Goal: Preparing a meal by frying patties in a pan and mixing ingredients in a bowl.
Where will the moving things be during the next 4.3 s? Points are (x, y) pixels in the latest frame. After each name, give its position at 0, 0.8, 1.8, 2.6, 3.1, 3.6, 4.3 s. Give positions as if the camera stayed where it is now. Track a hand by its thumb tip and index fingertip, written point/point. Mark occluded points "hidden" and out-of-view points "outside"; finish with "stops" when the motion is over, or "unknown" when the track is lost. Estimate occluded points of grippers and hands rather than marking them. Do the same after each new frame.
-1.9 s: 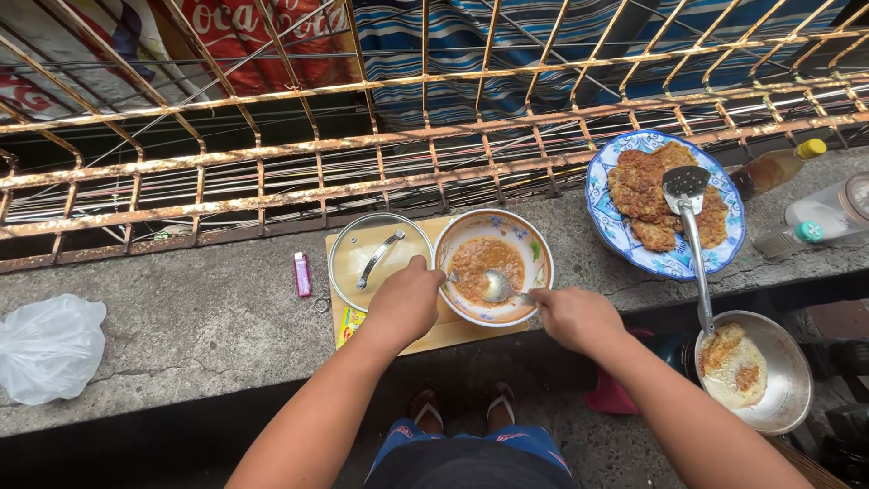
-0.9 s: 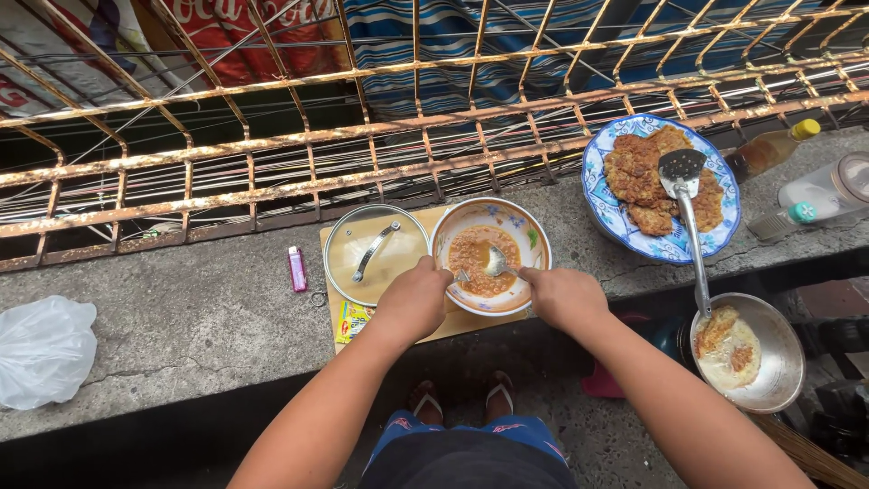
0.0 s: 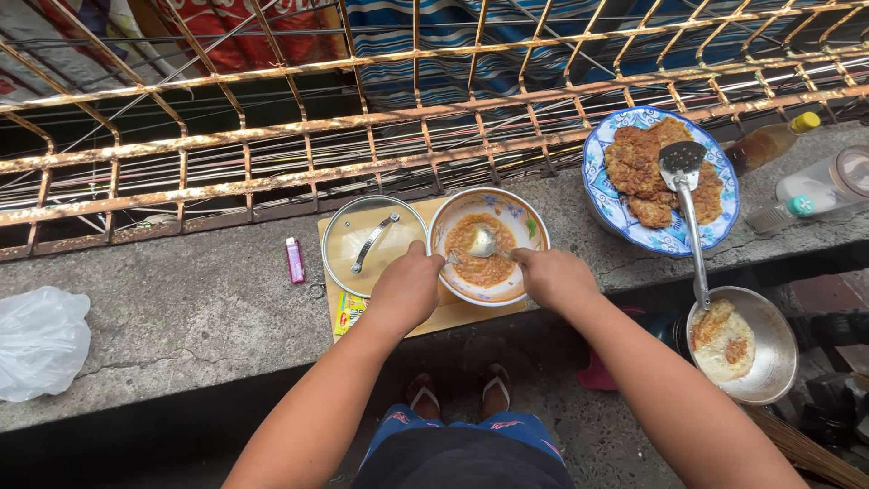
metal spoon: (489, 246) (504, 241) (497, 252) (508, 262) (515, 231) (508, 223) (515, 222)
right hand: (525, 263)/(514, 254) (544, 264)/(533, 251) (530, 268)/(522, 261) (545, 273)/(531, 266) (556, 251)/(542, 238) (545, 259)/(532, 245) (564, 242)/(546, 227)

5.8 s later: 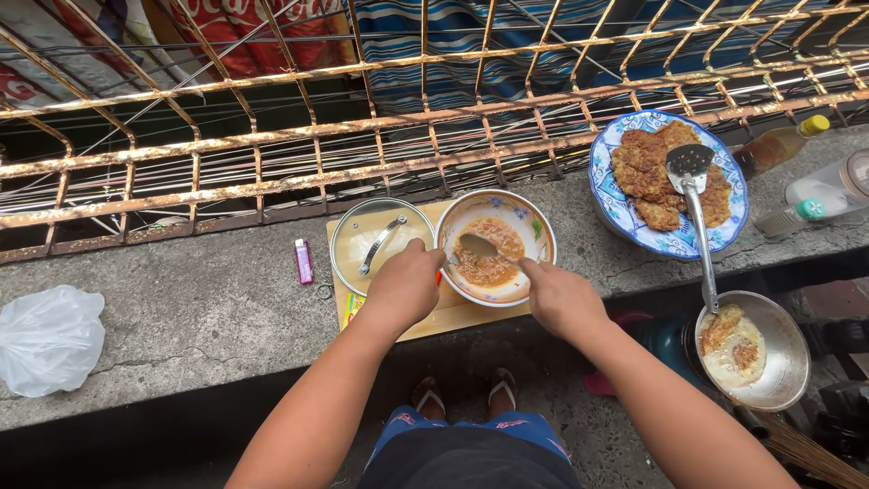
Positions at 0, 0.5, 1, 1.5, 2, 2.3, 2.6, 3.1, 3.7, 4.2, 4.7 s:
metal spoon: (486, 249) (493, 262) (495, 256) (503, 227) (489, 254) (516, 279) (522, 238) (507, 269) (515, 255) (501, 248) (514, 231)
red-handled metal fork: (451, 261) (457, 268) (466, 270) (457, 267) (458, 270) (468, 269) (450, 258) (464, 277) (461, 280) (461, 278) (449, 267)
left hand: (429, 279)/(439, 266) (429, 284)/(446, 273) (444, 291)/(459, 276) (431, 282)/(443, 274) (429, 284)/(443, 276) (443, 283)/(456, 273) (429, 275)/(442, 261) (438, 288)/(454, 279) (434, 291)/(450, 283) (433, 290)/(447, 282) (426, 284)/(438, 276)
right hand: (536, 288)/(521, 262) (544, 299)/(531, 278) (548, 292)/(532, 274) (553, 252)/(542, 239) (541, 268)/(520, 255) (554, 285)/(547, 276) (561, 266)/(556, 257) (551, 282)/(545, 273) (570, 275)/(565, 267) (551, 276)/(545, 269) (561, 253)/(555, 244)

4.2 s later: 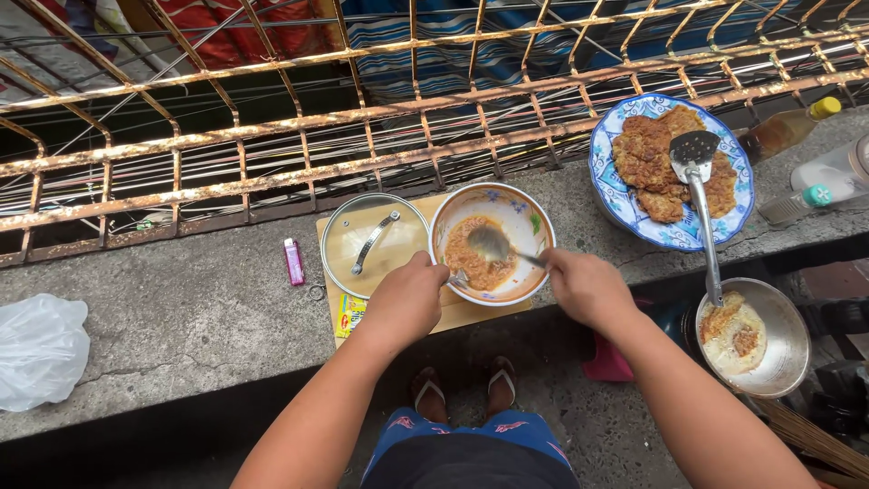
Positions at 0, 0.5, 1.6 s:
metal spoon: (497, 246) (510, 228) (514, 240)
right hand: (548, 274)/(543, 267) (559, 249)/(552, 241) (558, 265)/(555, 261)

